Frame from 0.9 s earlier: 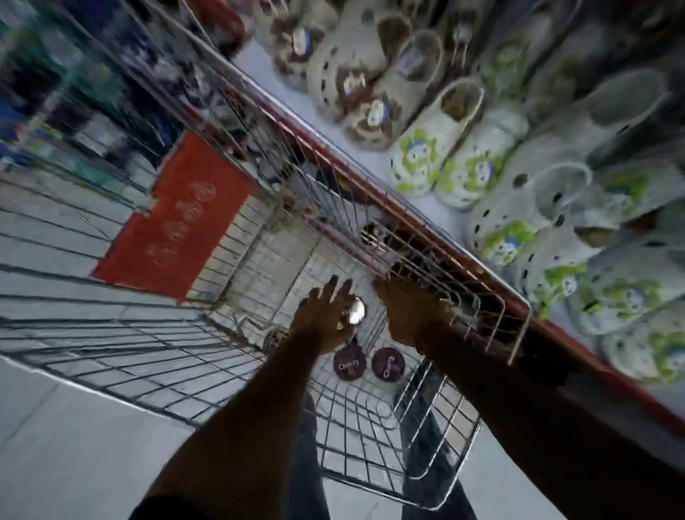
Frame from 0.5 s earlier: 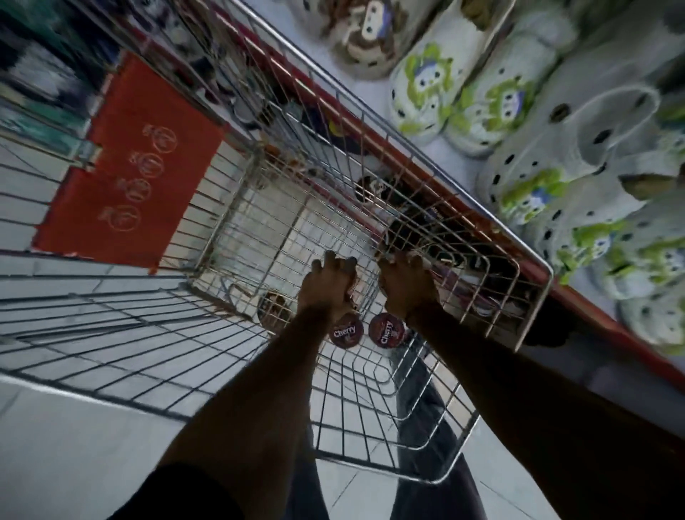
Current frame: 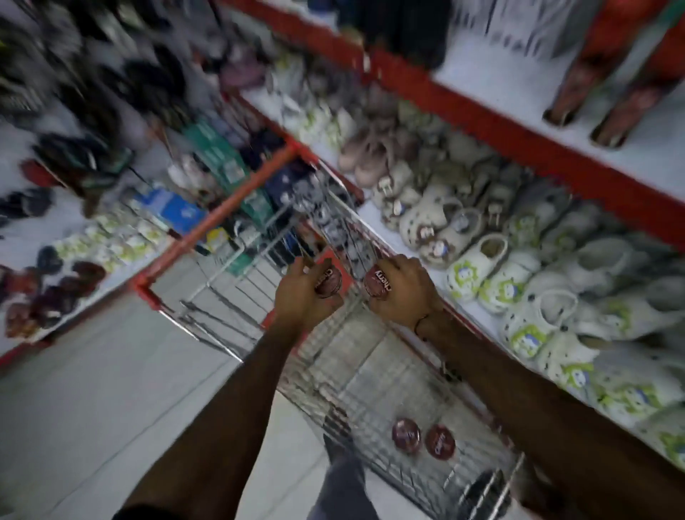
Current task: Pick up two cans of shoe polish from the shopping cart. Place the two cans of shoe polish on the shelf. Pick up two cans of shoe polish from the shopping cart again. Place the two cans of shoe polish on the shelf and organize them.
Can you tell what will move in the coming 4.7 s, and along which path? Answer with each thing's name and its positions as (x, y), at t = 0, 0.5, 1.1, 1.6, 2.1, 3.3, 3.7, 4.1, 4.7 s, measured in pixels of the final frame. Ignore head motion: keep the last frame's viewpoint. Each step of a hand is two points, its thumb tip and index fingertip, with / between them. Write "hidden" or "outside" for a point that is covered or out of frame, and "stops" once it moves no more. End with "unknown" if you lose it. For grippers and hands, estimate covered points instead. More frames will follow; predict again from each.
round maroon Cherry shoe polish tin: (326, 281) (579, 137) outside outside outside stops
round maroon Cherry shoe polish tin: (378, 282) (645, 149) outside outside outside stops
round maroon Cherry shoe polish tin: (406, 434) (406, 434) (406, 434) (406, 434) (406, 434) (384, 302) (593, 185) outside outside
round maroon Cherry shoe polish tin: (440, 442) (440, 442) (440, 442) (440, 442) (440, 442) (431, 303) outside outside outside
left hand: (341, 294)/(329, 257) (590, 175)/(588, 114) outside outside (495, 280)/(498, 265) (395, 325)/(382, 284) (586, 233)/(581, 174) outside outside
right hand: (372, 296)/(381, 264) (658, 157)/outside outside outside (546, 301)/(542, 287) (412, 323)/(435, 284) (636, 226)/outside outside outside

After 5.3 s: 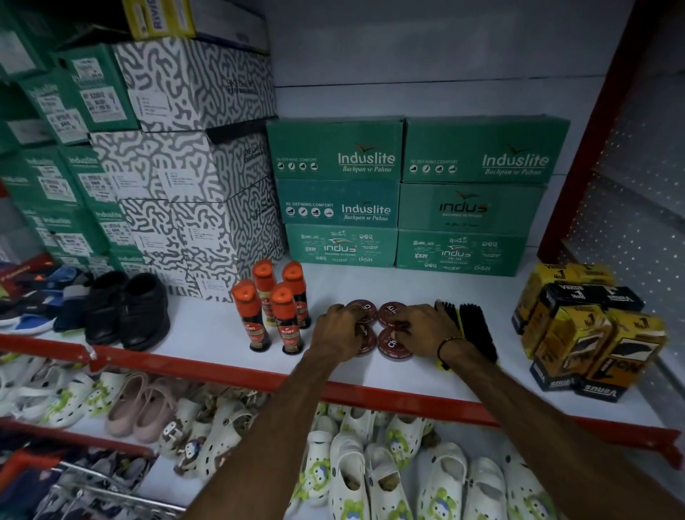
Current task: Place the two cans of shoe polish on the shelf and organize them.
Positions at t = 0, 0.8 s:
left hand: (355, 331)/(370, 310) (442, 360)/(434, 323)
right hand: (396, 334)/(383, 316) (466, 360)/(460, 320)

